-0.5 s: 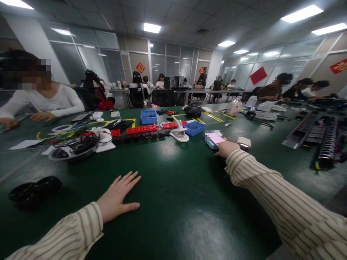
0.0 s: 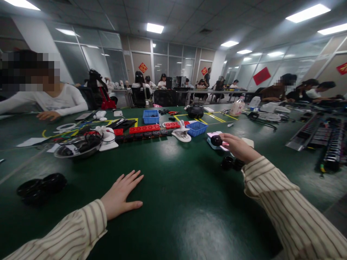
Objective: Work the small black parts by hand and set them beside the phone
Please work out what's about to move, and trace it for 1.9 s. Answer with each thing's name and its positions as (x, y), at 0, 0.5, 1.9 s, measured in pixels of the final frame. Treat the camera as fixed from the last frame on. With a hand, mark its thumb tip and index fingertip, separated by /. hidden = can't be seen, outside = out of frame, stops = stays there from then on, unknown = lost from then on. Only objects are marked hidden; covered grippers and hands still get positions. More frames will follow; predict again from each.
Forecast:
small round black part: (216, 141) (256, 146) (243, 159)
right hand: (219, 138)/(217, 140) (261, 139)/(255, 142) (238, 161)/(239, 155)

